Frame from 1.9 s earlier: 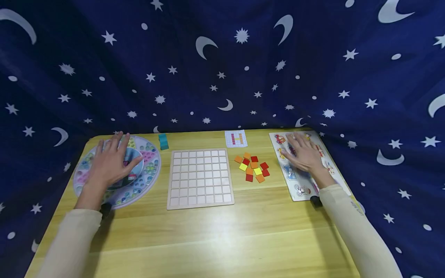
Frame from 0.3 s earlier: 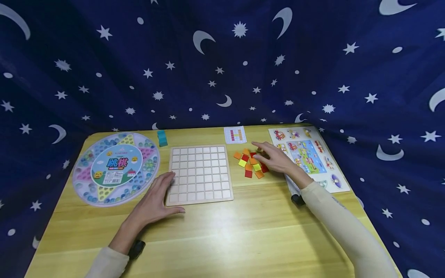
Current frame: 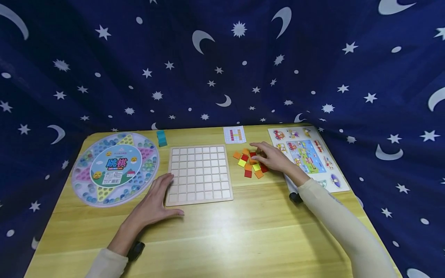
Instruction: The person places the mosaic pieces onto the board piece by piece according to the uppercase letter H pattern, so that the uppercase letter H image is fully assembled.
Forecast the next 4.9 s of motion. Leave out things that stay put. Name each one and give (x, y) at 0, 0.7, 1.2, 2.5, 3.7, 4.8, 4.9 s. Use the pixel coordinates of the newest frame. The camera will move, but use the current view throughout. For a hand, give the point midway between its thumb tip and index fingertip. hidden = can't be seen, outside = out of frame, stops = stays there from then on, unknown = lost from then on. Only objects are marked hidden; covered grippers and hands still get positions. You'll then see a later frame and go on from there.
red square mosaic tile: (252, 154) (253, 155) (253, 155) (255, 154) (223, 155) (193, 156) (192, 157)
right hand: (256, 151) (259, 152) (259, 155) (262, 156) (228, 157) (198, 157) (197, 158)

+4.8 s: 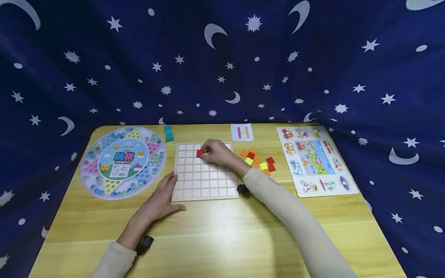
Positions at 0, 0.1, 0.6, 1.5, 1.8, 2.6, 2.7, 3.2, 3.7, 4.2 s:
right hand: (205, 155) (204, 155) (203, 153) (202, 155) (203, 154) (202, 154) (202, 154) (201, 154) (204, 150) (230, 143)

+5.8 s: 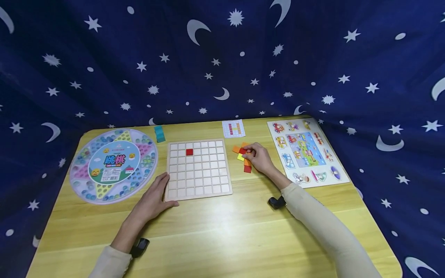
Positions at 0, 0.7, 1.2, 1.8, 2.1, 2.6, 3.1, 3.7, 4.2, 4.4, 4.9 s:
red square mosaic tile: (243, 151) (242, 152) (242, 151) (241, 151) (241, 151) (241, 152) (241, 152) (242, 152) (234, 153) (226, 151) (199, 154)
right hand: (248, 152) (248, 152) (247, 151) (248, 151) (248, 151) (247, 152) (246, 152) (246, 153) (238, 153) (229, 153) (202, 156)

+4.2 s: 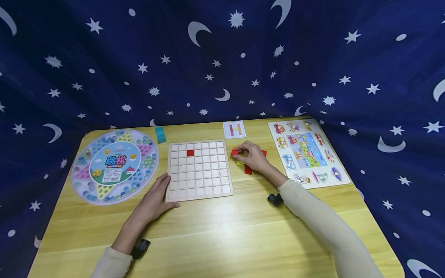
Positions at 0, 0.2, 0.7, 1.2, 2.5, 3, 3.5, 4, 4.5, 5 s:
red square mosaic tile: (234, 154) (226, 152) (200, 155) (192, 158) stops
right hand: (239, 154) (230, 154) (203, 157) (195, 160) (193, 162) (193, 161) stops

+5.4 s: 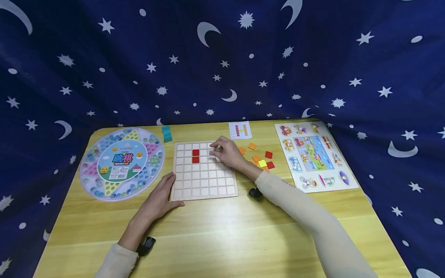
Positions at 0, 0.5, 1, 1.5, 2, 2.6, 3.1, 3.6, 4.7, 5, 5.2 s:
red square mosaic tile: (253, 171) (253, 171) (254, 171) (252, 172) (251, 171) (251, 170) (251, 167) (250, 165) (206, 161) (198, 162) (196, 166)
right hand: (214, 151) (250, 153) (259, 172) (259, 173) (257, 174) (257, 172) (257, 169) (256, 167) (211, 162) (204, 164) (201, 167)

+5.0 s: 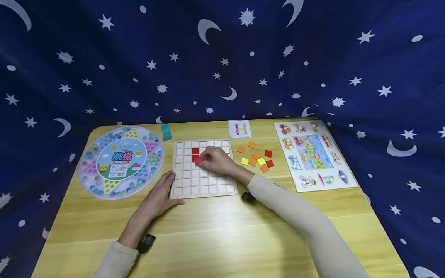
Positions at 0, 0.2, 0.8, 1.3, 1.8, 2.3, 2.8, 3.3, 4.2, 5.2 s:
right hand: (204, 162) (200, 166) (199, 167) (199, 168) (199, 167) (199, 167) (199, 167) (209, 161) (262, 147) (270, 156)

